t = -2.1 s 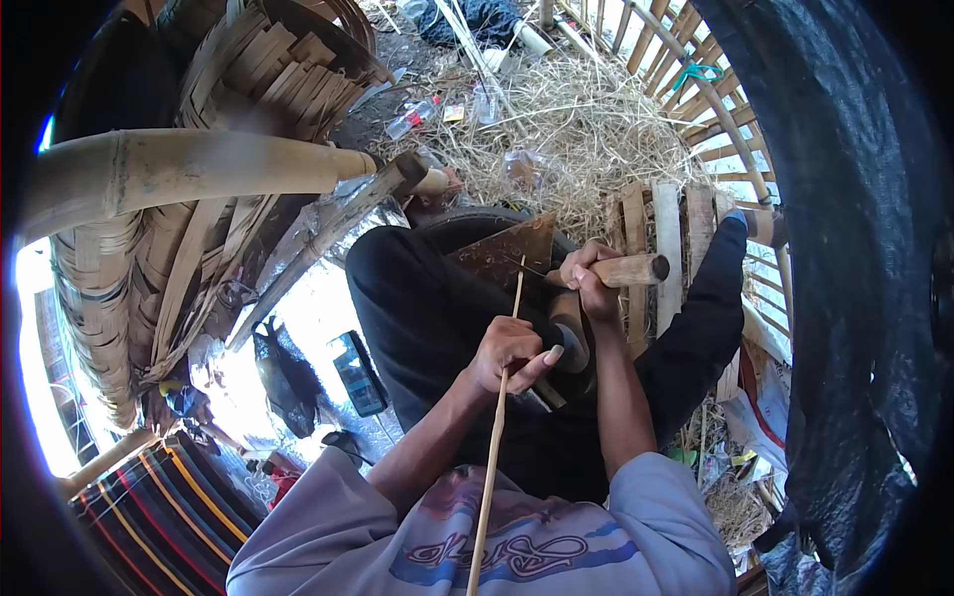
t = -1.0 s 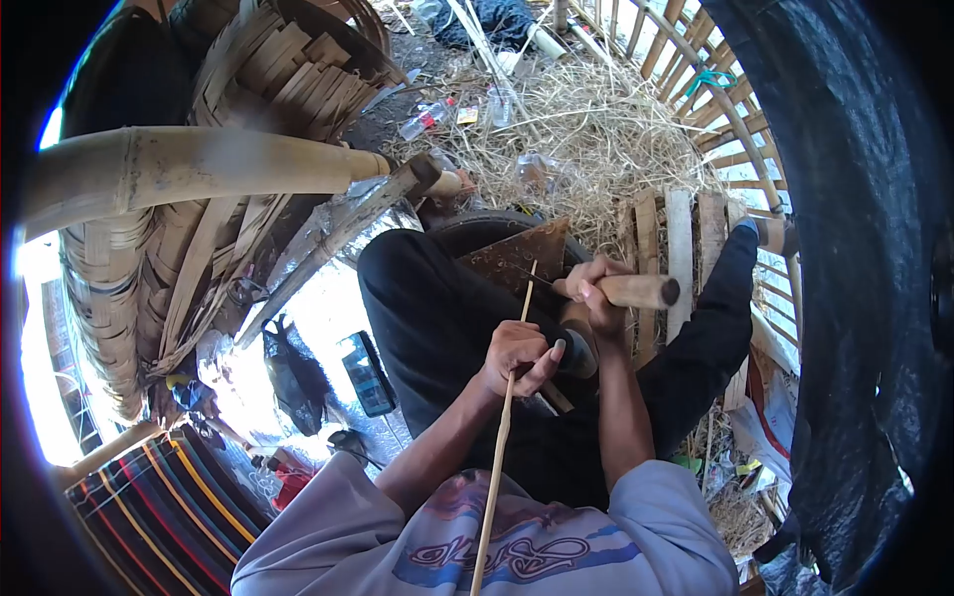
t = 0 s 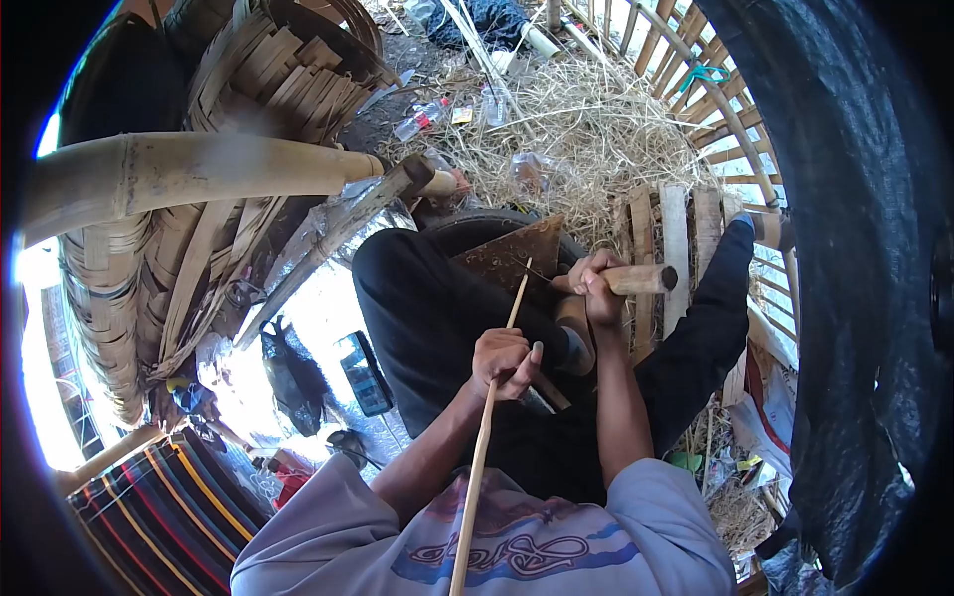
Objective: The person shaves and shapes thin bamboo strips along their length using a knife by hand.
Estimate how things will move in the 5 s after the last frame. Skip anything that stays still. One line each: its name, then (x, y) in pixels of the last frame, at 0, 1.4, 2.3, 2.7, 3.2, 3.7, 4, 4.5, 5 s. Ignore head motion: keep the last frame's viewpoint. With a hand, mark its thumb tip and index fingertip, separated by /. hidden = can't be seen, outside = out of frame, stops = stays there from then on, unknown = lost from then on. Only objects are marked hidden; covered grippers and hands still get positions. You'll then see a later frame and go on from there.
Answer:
knife with wooden handle: (611, 280) (617, 291) (589, 301) (602, 298) (585, 298) (596, 286) (573, 292) (591, 287) (591, 280)
right hand: (583, 280)/(596, 286) (596, 282)/(605, 289) (563, 296)/(575, 300) (566, 285)/(581, 292) (554, 289)/(565, 295) (568, 275)/(579, 283) (550, 284)/(562, 291) (564, 276)/(574, 286) (562, 272)/(575, 279)

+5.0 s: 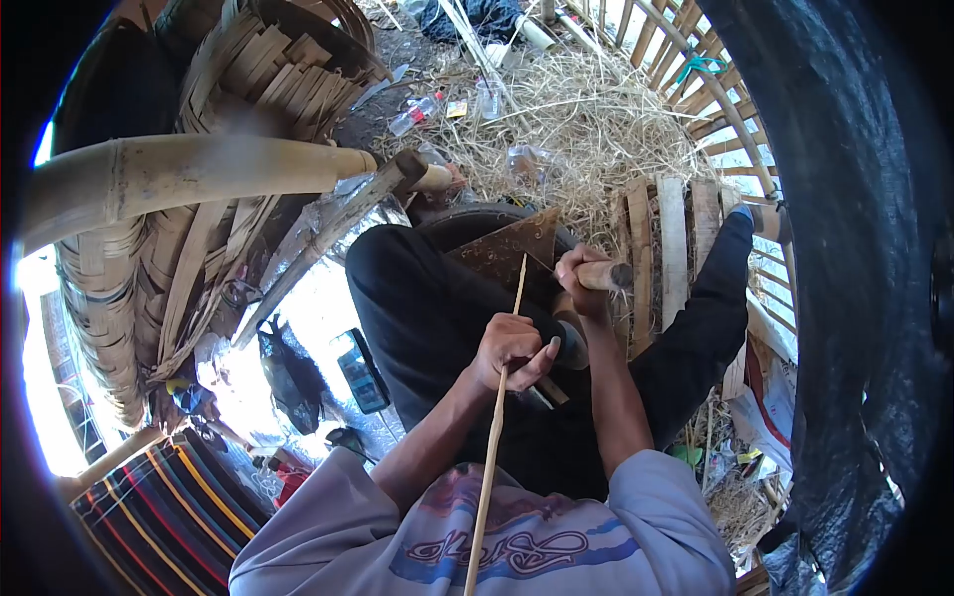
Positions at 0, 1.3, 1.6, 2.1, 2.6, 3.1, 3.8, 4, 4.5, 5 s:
thin bamboo strip: (495, 425) (507, 422) (507, 422) (498, 424) (494, 423) (487, 423) (485, 418) (483, 418) (477, 414) (380, 361)
knife with wooden handle: (587, 274) (593, 280) (601, 289) (604, 303) (619, 305) (623, 313) (621, 321) (623, 318) (607, 312) (606, 316)
left hand: (551, 339)/(518, 360) (563, 339)/(530, 360) (560, 339)/(527, 361) (555, 342)/(520, 362) (550, 335)/(519, 359) (546, 335)/(515, 361) (544, 330)/(514, 358) (538, 324)/(514, 354) (533, 318)/(508, 354) (455, 272)/(464, 306)
right hand: (557, 266)/(571, 273) (563, 274)/(575, 281) (565, 286)/(579, 290) (573, 293)/(580, 301) (599, 301)/(604, 306) (592, 311)/(600, 315) (593, 313)/(600, 319) (591, 310)/(601, 317) (578, 296)/(588, 308) (575, 303)/(582, 307)

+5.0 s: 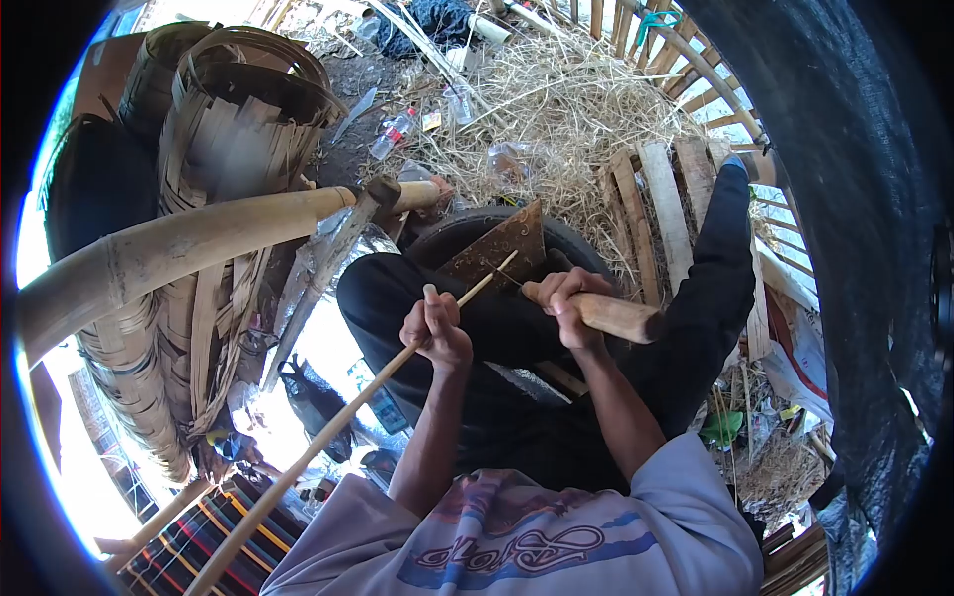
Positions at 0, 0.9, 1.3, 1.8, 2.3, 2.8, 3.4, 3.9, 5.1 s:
thin bamboo strip: (373, 387) (342, 385) (335, 391) (334, 391) (329, 384) (327, 386) (325, 387) (391, 418) (453, 438)
knife with wooden handle: (587, 307) (564, 307) (551, 314) (569, 306) (577, 302) (550, 300) (570, 299) (585, 273) (583, 300)
left hand: (428, 291)/(445, 322) (399, 291)/(416, 325) (399, 295)/(416, 322) (398, 297)/(414, 325) (397, 288)/(411, 323) (397, 287)/(410, 324) (396, 290)/(411, 324) (465, 310)/(459, 343) (503, 338)/(481, 369)
right hand: (551, 300)/(562, 301) (531, 295)/(546, 298) (512, 304)/(531, 305) (526, 298)/(540, 302) (547, 292)/(555, 297) (525, 294)/(536, 297) (539, 287)/(549, 291) (559, 266)/(567, 277) (546, 302)/(562, 303)

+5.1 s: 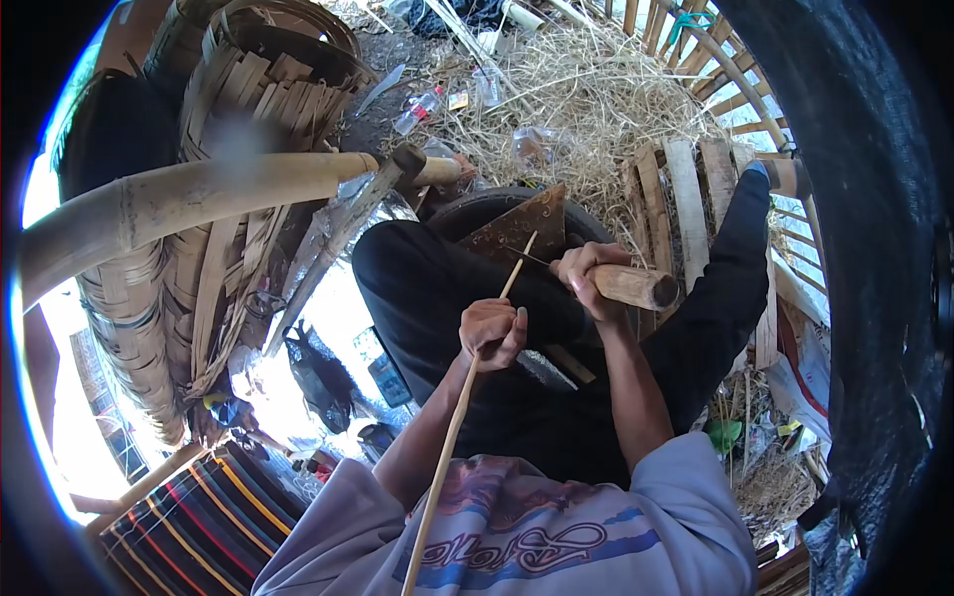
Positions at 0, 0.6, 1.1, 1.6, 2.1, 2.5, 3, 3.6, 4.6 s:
thin bamboo strip: (461, 410) (455, 410) (450, 411) (443, 411) (452, 410) (450, 409) (445, 409) (411, 393) (383, 378)
knife with wooden handle: (605, 279) (586, 270) (582, 268) (588, 265) (586, 261) (598, 243) (602, 255) (615, 281) (615, 280)
left hand: (522, 311)/(497, 340) (517, 313)/(495, 339) (517, 306)/(496, 335) (508, 304)/(488, 333) (523, 306)/(497, 337) (516, 304)/(493, 335) (509, 302)/(488, 333) (479, 298)/(471, 324) (440, 290)/(455, 320)
right hand: (568, 277)/(583, 281) (560, 265)/(576, 270) (559, 265)/(574, 271) (557, 260)/(572, 267) (555, 256)/(572, 264) (562, 242)/(578, 252) (557, 248)/(573, 260) (585, 277)/(593, 284) (601, 270)/(598, 281)

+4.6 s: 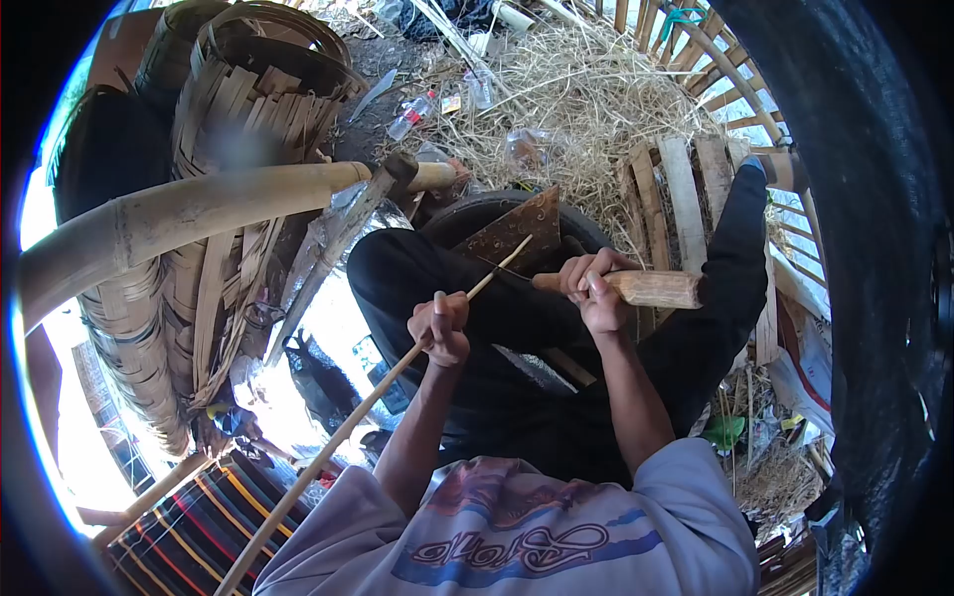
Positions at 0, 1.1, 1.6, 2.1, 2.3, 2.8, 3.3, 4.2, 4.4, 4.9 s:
thin bamboo strip: (380, 389) (378, 386) (353, 385) (345, 380) (341, 380) (339, 381) (338, 379) stops
knife with wooden handle: (608, 286) (570, 306) (591, 311) (575, 317) (595, 332) (593, 333) (580, 335) (572, 316) stops
left hand: (434, 300)/(450, 329) (434, 294)/(441, 329) (423, 286)/(433, 321) (410, 281)/(426, 318) (408, 282)/(424, 316) (406, 284)/(422, 319) (401, 281)/(419, 315) (406, 278)/(421, 313) stops
right hand: (593, 276)/(591, 287) (524, 297)/(540, 295) (561, 307)/(567, 308) (536, 311)/(555, 307) (553, 324)/(565, 321) (550, 318)/(565, 319) (538, 322)/(550, 319) (539, 298)/(553, 302) (544, 313)/(557, 307) (545, 311)/(558, 312)

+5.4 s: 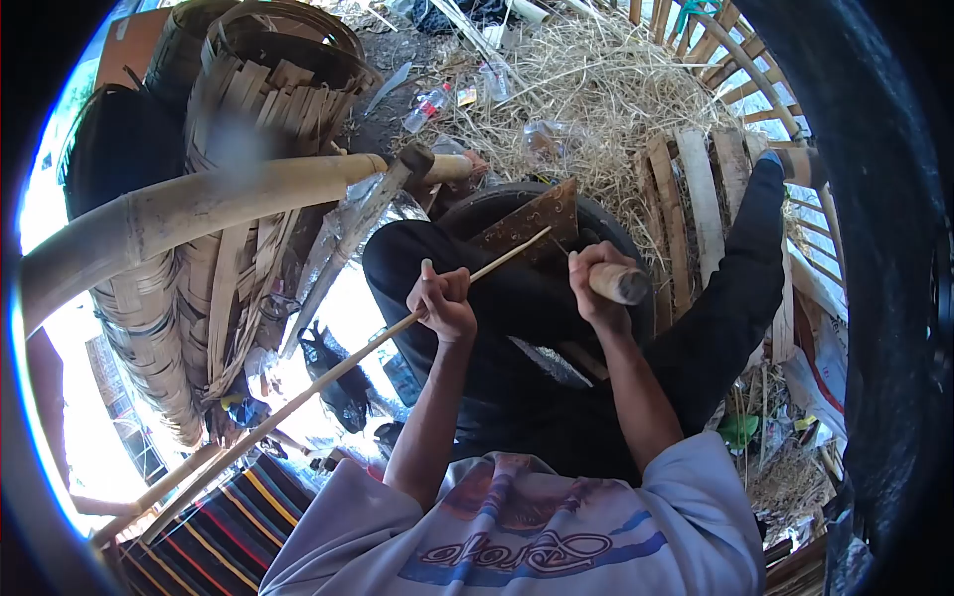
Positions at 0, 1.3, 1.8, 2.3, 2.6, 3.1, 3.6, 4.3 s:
thin bamboo strip: (346, 365) (294, 502) (385, 548) (404, 494) (424, 417) (424, 394) (424, 373) (425, 370)
knife with wooden handle: (602, 277) (683, 418) (668, 412) (653, 364) (641, 294) (602, 256) (626, 292) (626, 287)
left hand: (418, 267)/(437, 303) (211, 506)/(246, 504) outside/(373, 569) (308, 581)/(364, 564) (291, 582)/(349, 563) unknown
right hand: (567, 262)/(583, 272) (675, 393)/(682, 403) (643, 388)/(650, 400) (618, 334)/(624, 351) (599, 267)/(613, 278) (566, 235)/(577, 250) (584, 267)/(597, 274) (591, 270)/(602, 275)

